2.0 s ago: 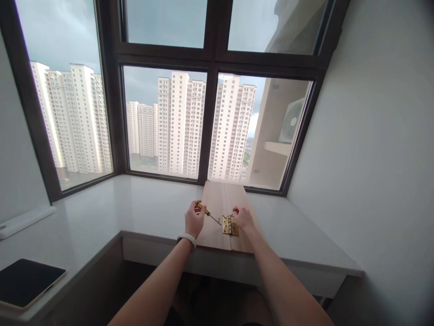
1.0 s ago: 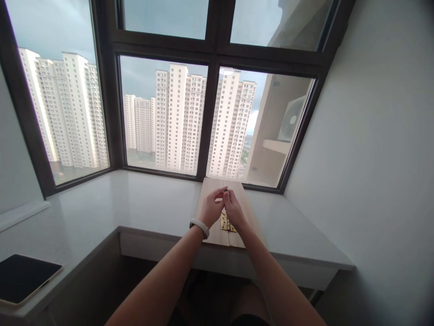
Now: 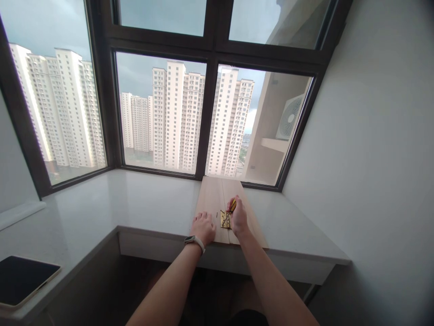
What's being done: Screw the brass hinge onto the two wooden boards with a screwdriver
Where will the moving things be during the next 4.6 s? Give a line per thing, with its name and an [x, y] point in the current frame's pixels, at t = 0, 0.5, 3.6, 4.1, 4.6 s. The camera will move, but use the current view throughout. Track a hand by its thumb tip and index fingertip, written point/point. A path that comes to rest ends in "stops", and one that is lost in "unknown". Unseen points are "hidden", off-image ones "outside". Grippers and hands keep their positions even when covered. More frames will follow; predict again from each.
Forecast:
right hand: [237, 197]/[230, 204] [232, 194]/[230, 203] [228, 211]/[229, 208] [225, 209]/[229, 205] [224, 209]/[231, 204]

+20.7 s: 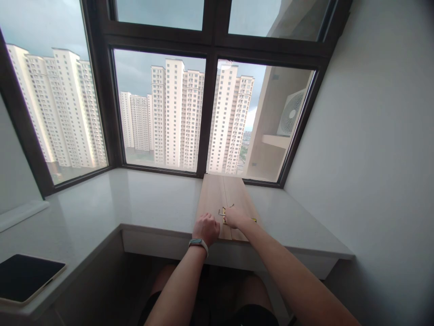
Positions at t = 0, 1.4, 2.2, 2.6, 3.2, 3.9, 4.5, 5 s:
yellow and black screwdriver: hidden hidden [253, 222] [250, 219] [249, 218] [245, 214] [242, 209] [236, 209]

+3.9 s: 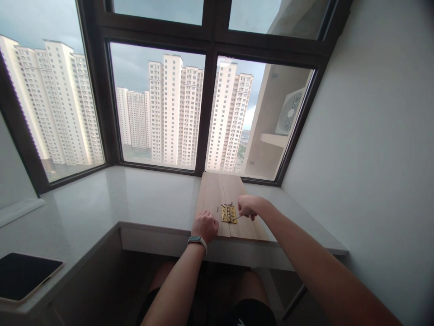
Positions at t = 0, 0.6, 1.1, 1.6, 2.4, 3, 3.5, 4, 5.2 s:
yellow and black screwdriver: [244, 212] [241, 207] [235, 207] [236, 206] [237, 203] [240, 198] [236, 203] hidden hidden
right hand: [240, 217]/[243, 217] [235, 212]/[237, 211] [234, 216]/[234, 209] unknown

